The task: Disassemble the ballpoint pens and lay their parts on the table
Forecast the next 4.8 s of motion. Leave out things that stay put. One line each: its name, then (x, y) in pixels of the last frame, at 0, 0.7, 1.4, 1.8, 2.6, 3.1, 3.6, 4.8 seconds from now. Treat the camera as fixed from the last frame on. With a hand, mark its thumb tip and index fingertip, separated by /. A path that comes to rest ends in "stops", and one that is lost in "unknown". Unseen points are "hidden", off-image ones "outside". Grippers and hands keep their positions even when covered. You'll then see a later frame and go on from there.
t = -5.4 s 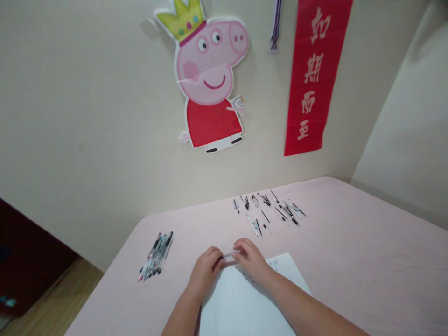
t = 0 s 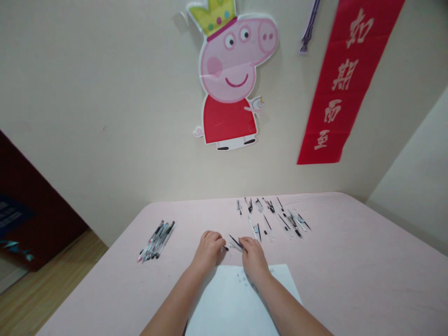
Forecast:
clear pen barrel: (236, 247) (236, 247) (236, 247) (223, 247) hidden hidden (227, 207) (227, 207)
black ink refill: (237, 242) (236, 242) (235, 244) hidden hidden hidden (231, 205) (231, 205)
left hand: (220, 246)/(226, 248) (219, 248)/(227, 246) (217, 258)/(223, 244) (224, 284)/(229, 269) unknown
right hand: (247, 251)/(235, 240) (242, 251)/(235, 245) (237, 252)/(230, 244) (226, 255)/(222, 238) (227, 213)/(225, 204) (227, 208)/(227, 200) (222, 217)/(220, 211) (228, 267)/(225, 271)

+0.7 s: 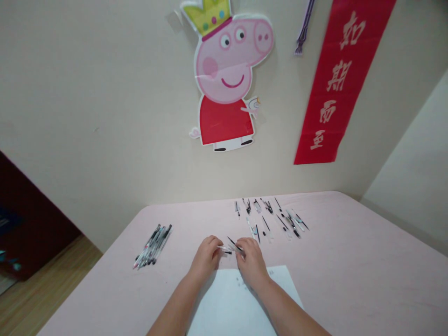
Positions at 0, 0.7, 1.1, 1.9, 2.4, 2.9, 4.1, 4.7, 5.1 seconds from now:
clear pen barrel: (232, 248) (232, 248) (221, 252) hidden hidden (225, 209) stops
black ink refill: (234, 245) (233, 247) hidden hidden hidden (229, 207) stops
left hand: (218, 251)/(225, 249) (216, 262)/(222, 247) (224, 288)/(228, 273) unknown
right hand: (241, 254)/(234, 247) (236, 255)/(229, 247) (224, 259)/(220, 241) (225, 215)/(223, 206) (225, 210)/(225, 201) (220, 220)/(218, 213) (228, 271)/(224, 275) (232, 274)/(227, 277) (229, 270)/(224, 273)

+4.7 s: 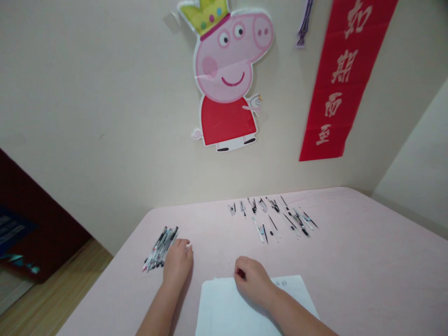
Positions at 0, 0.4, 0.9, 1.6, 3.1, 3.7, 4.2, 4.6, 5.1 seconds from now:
clear ballpoint pen body: hidden hidden (171, 239) (227, 251) (219, 266) (222, 256) (212, 251) (223, 248) (222, 247)
small black end cap: hidden hidden hidden hidden (199, 274) (208, 271) (216, 268) (239, 253) (239, 254)
left hand: (190, 247)/(192, 244) (176, 243)/(176, 244) (173, 244)/(175, 244) (224, 255)/(230, 254) (234, 261)/(236, 263) (227, 256)/(229, 258) (216, 241)/(218, 244) (218, 243)/(219, 242) (220, 245)/(220, 242)
right hand: (241, 275)/(236, 278) (238, 271)/(233, 275) (238, 270)/(231, 272) (244, 247)/(242, 243) (238, 257)/(237, 260) (246, 254)/(245, 259) (247, 253)/(243, 250) (241, 250)/(240, 263) (240, 254)/(239, 265)

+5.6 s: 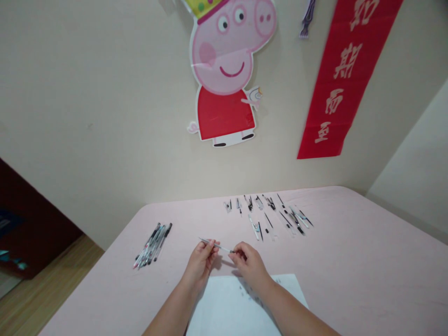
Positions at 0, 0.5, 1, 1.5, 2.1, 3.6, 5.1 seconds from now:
black ink refill: hidden hidden hidden hidden hidden (220, 247) (230, 244)
left hand: (214, 242)/(213, 243) (214, 242)/(213, 243) (215, 242)/(213, 243) (215, 242)/(213, 243) (215, 242)/(213, 242) (211, 239)/(209, 242) (226, 249)/(222, 255)
right hand: (232, 254)/(234, 259) (232, 256)/(233, 258) (232, 256)/(233, 257) (233, 253)/(233, 261) (235, 249)/(233, 259) (239, 258)/(233, 252) (241, 248)/(238, 249)

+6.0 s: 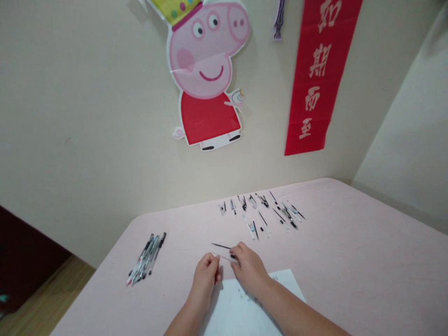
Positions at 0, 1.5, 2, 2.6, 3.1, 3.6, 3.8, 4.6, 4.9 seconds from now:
clear ballpoint pen body: (223, 258) hidden hidden hidden (237, 233) stops
black ink refill: (224, 246) hidden hidden hidden (239, 220) stops
small black end cap: (233, 257) hidden hidden hidden (242, 237) stops
right hand: (235, 262)/(228, 255) (232, 242)/(226, 228) (238, 233)/(234, 221) (239, 233)/(234, 219) (242, 221)/(236, 216) (239, 214)/(237, 215) (239, 209)/(237, 209) (240, 223)/(239, 223) (233, 249)/(234, 249)

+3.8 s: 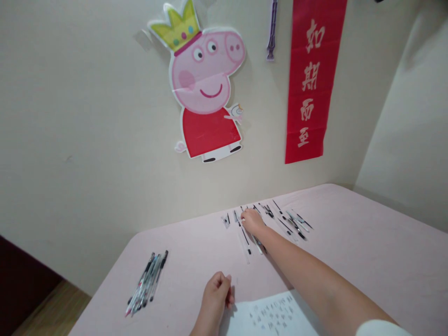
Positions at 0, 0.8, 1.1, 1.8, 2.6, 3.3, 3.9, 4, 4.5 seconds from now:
ballpoint pen with black grip: (160, 272) (160, 272) (160, 272) (160, 272) (163, 267) (204, 260) (224, 278) (219, 282) (215, 290)
left hand: (233, 272)/(227, 290) (234, 272)/(228, 290) (233, 273)/(229, 291) (222, 270)/(216, 286) (161, 277)/(162, 274) (194, 273)/(201, 257) (224, 285)/(230, 268) (226, 285)/(231, 272) (225, 284)/(230, 286)
right hand: (244, 221)/(242, 221) (247, 236)/(245, 236) (241, 267)/(242, 267) (238, 299)/(234, 303) (234, 292)/(234, 300) (236, 279)/(232, 275) (234, 271)/(231, 270) (232, 275)/(228, 271) (234, 280)/(229, 280)

